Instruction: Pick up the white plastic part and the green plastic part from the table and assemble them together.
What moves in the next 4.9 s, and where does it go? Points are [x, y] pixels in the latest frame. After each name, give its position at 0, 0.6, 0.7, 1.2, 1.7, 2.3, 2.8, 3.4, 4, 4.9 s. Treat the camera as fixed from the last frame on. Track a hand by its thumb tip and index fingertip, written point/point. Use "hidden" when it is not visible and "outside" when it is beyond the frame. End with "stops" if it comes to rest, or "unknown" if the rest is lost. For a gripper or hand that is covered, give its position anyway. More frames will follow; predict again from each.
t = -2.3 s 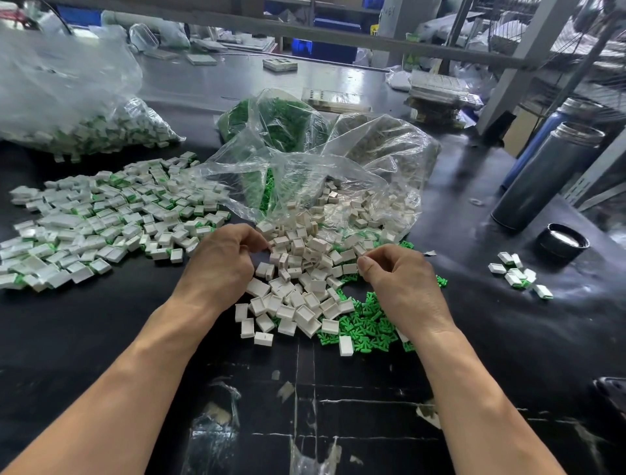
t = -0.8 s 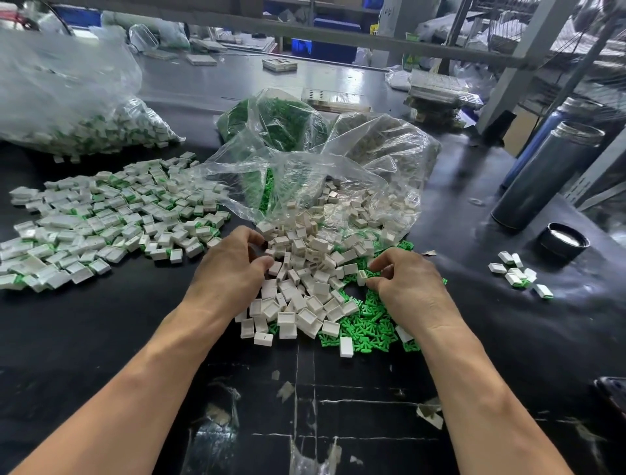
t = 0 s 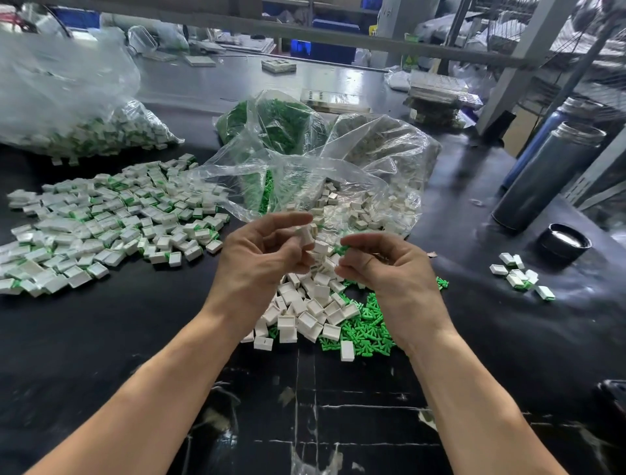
white plastic housing: [305, 236] [323, 246] [323, 247] [326, 249] [321, 249] [323, 251] [345, 257] [342, 256] [340, 256] [336, 257]
green plastic clip: [341, 249] [333, 245] [331, 246] [330, 248] [328, 251] [341, 255] [352, 259] [348, 256] [344, 256] hidden
left hand: [303, 239]/[308, 218] [317, 244]/[323, 248] [319, 242]/[322, 251] [326, 252]/[323, 252] [321, 257]/[321, 253] [321, 260]/[324, 256] [344, 265]/[343, 258] stops
right hand: [344, 253]/[342, 241] [335, 251]/[334, 244] [333, 252]/[331, 245] [336, 254]/[329, 242] [336, 252]/[332, 252] [334, 258]/[328, 256] [365, 227]/[327, 268] [355, 232]/[318, 264] [354, 231]/[317, 257] [353, 233]/[315, 258]

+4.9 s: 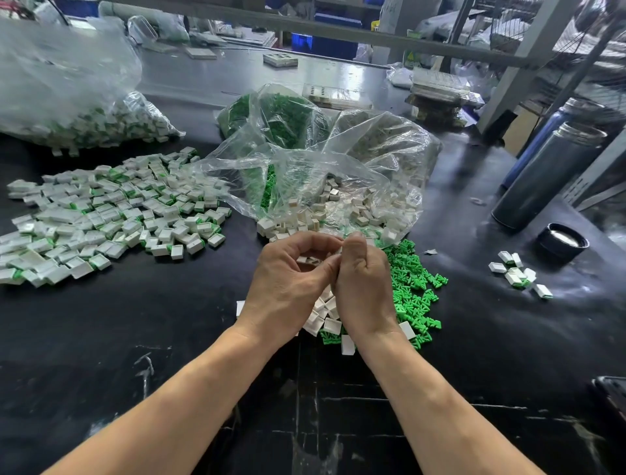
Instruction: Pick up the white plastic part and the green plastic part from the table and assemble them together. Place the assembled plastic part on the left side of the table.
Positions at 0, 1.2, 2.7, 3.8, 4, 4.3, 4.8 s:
left hand: [343, 256]/[343, 251] [313, 254]/[308, 244] [292, 262]/[281, 268] [330, 259]/[332, 249] [334, 262]/[333, 252] [329, 261]/[329, 255] [324, 255]/[324, 247]
right hand: [355, 229]/[317, 253] [346, 237]/[341, 248] [379, 247]/[378, 247] [344, 242]/[343, 237] [336, 242]/[338, 238] [333, 247]/[337, 240] [331, 253]/[333, 248]

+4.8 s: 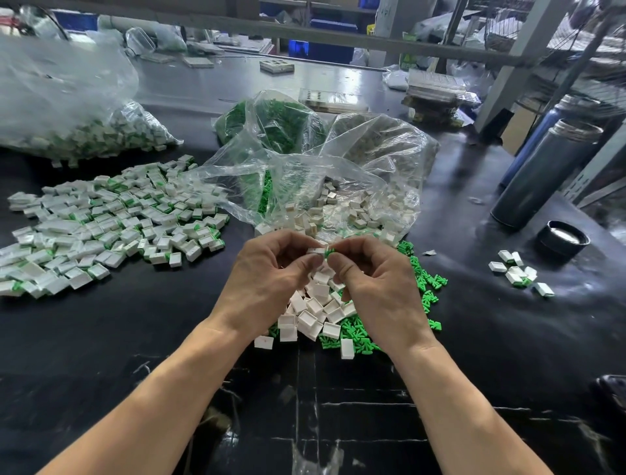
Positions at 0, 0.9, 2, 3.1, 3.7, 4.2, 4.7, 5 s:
white plastic housing: [317, 252] [323, 254] [320, 251] [342, 260] [332, 252] [327, 250] hidden hidden
green plastic clip: [328, 254] [329, 255] [326, 252] [345, 259] [338, 251] hidden hidden hidden
left hand: [320, 259]/[321, 252] [324, 262]/[327, 255] [321, 262]/[323, 250] [348, 266]/[347, 263] [340, 258]/[334, 253] [333, 268]/[327, 256] [233, 249]/[233, 248] [209, 249]/[213, 243]
right hand: [328, 257]/[329, 252] [335, 257]/[331, 258] [333, 259]/[324, 253] [361, 241]/[321, 263] [368, 229]/[338, 264] [330, 251]/[328, 258] [361, 241]/[358, 254] [382, 245]/[381, 261]

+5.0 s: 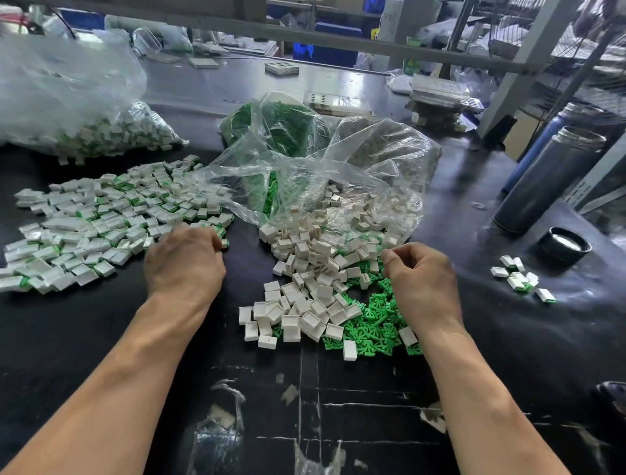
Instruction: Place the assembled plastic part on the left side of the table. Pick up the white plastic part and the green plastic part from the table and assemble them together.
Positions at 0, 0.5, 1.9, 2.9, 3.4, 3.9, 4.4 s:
white plastic housing: hidden hidden [301, 246] [319, 258] [320, 261] stops
left hand: [214, 249]/[218, 243] [278, 272]/[253, 281] [295, 254]/[305, 240] [321, 262]/[326, 254] [325, 267]/[329, 258] [321, 265]/[325, 258] [316, 270]/[321, 265]
right hand: [385, 248]/[385, 264] [377, 275]/[384, 279] [380, 268]/[388, 277] [334, 250]/[332, 257] [334, 251]/[333, 256] [330, 257]/[331, 260] [327, 268]/[326, 270]

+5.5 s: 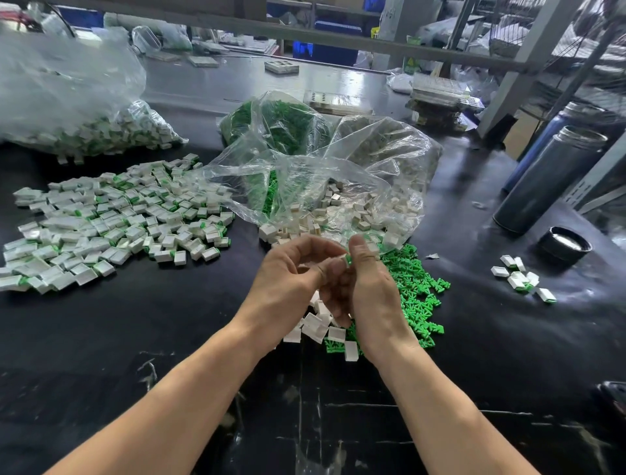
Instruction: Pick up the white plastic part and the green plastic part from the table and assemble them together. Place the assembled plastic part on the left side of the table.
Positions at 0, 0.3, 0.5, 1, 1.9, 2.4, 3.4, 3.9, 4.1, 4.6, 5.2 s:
white plastic housing: [344, 259] [347, 261] [347, 261] [346, 259] [328, 258] hidden hidden hidden hidden hidden hidden
left hand: [343, 264]/[345, 258] [350, 266]/[349, 263] [351, 266]/[348, 263] [350, 265]/[347, 263] [339, 266]/[332, 257] [222, 236]/[215, 227] [279, 261]/[272, 263] [282, 274]/[271, 274] [282, 274]/[273, 273] [275, 279]/[277, 275] [273, 286]/[282, 279]
right hand: [356, 231]/[316, 272] [357, 237]/[322, 270] [359, 238]/[320, 266] [357, 240]/[323, 274] [335, 249]/[332, 256] [371, 241]/[366, 256] [376, 272]/[381, 273] [376, 269]/[382, 270] [376, 253]/[380, 254] [355, 257]/[355, 243] [355, 257]/[355, 245]

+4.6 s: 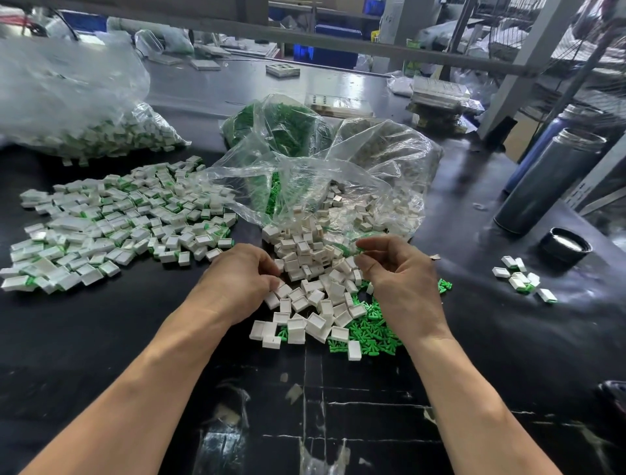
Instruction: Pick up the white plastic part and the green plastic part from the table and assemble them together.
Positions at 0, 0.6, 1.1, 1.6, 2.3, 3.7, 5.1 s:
white plastic housing: hidden [276, 286] [286, 273] [319, 258] [323, 257] [327, 255] [348, 263]
green plastic clip: [358, 251] [357, 251] [351, 252] [330, 258] [331, 258] hidden [353, 262]
left hand: [278, 279]/[280, 276] [277, 286]/[285, 280] [287, 276]/[292, 268] [330, 267]/[325, 260] [324, 266]/[325, 260] [323, 265]/[328, 259] [351, 271]/[350, 266]
right hand: [357, 257]/[357, 243] [357, 257]/[357, 246] [350, 257]/[354, 248] [332, 257]/[337, 252] [333, 262]/[335, 260] [338, 262]/[334, 258] [357, 235]/[319, 255]

